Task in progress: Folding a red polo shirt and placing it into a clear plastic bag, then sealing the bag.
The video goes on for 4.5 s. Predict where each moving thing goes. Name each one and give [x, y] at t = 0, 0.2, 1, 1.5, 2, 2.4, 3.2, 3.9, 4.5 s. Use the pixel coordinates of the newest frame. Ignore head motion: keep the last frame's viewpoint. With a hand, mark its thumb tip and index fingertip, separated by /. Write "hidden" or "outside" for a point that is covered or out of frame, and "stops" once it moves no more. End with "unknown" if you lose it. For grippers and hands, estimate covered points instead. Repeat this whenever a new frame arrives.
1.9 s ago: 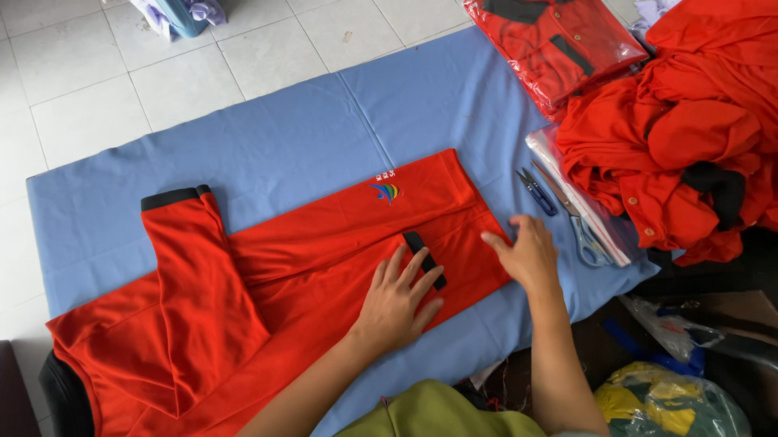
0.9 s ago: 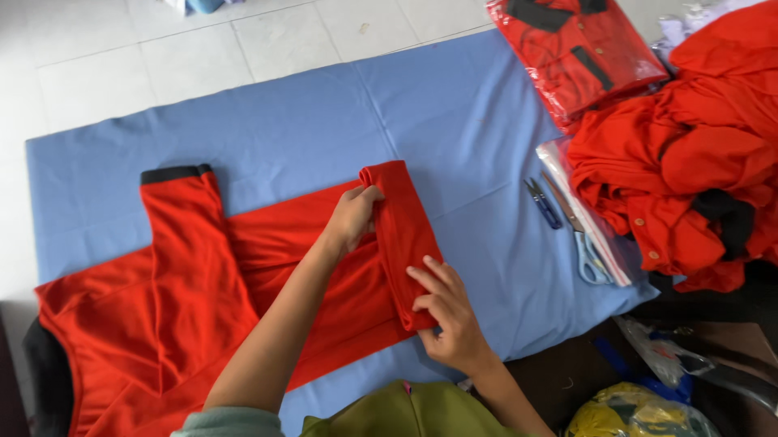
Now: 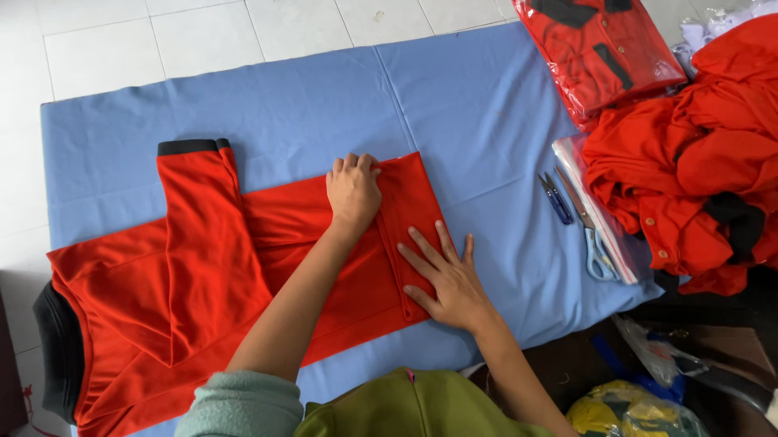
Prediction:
red polo shirt with black collar: [243, 285] [248, 288] [243, 294] [247, 287] [249, 288] [243, 288] [250, 284] [153, 310] [156, 319]
left hand: [378, 180]/[373, 174] [364, 192]/[376, 167] [399, 194]/[400, 204] [383, 180]/[389, 174] [399, 174]/[398, 171] [411, 167]/[414, 165] [459, 193]/[421, 174] [76, 254]/[108, 244] [50, 302]/[41, 272]
right hand: [404, 294]/[399, 254] [447, 299]/[461, 268] [410, 304]/[413, 301] [417, 334]/[425, 312] [427, 324]/[433, 317] [441, 316]/[434, 321] [441, 302]/[469, 312] outside outside

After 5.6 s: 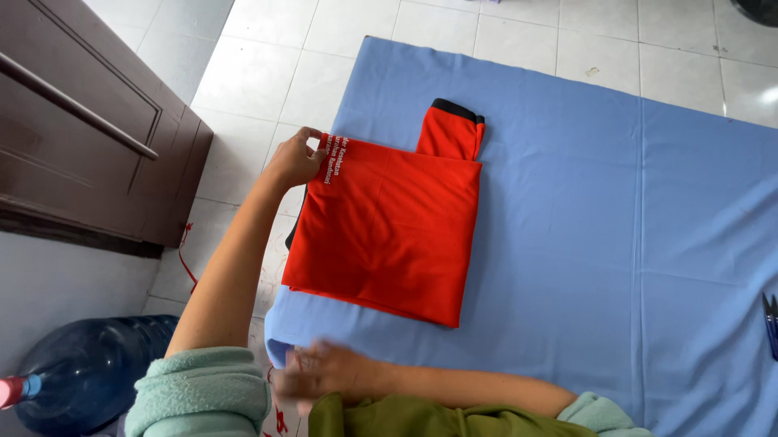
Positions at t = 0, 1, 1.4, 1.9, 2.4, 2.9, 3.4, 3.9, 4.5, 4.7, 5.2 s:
red polo shirt with black collar: [387, 228] [481, 227] [499, 265] [504, 265] [509, 262] [515, 267] [516, 262] [518, 263] [513, 262] stops
left hand: [321, 157]/[323, 147] [371, 142]/[375, 133] [453, 179]/[440, 166] [453, 192]/[441, 192] [436, 283]/[420, 294] [404, 288]/[372, 267] [394, 303]/[387, 299] [411, 326]/[363, 263] [440, 336]/[467, 316] [448, 337]/[470, 321] [433, 331]/[443, 319]
right hand: [300, 415]/[280, 398] [618, 226]/[613, 209] [607, 226]/[605, 225] [592, 209]/[594, 218] [586, 307]/[600, 305] [564, 302]/[601, 273] [460, 296]/[471, 247] [424, 270]/[413, 274] [445, 217]/[439, 214] [485, 217]/[482, 226] [423, 251]/[440, 250]

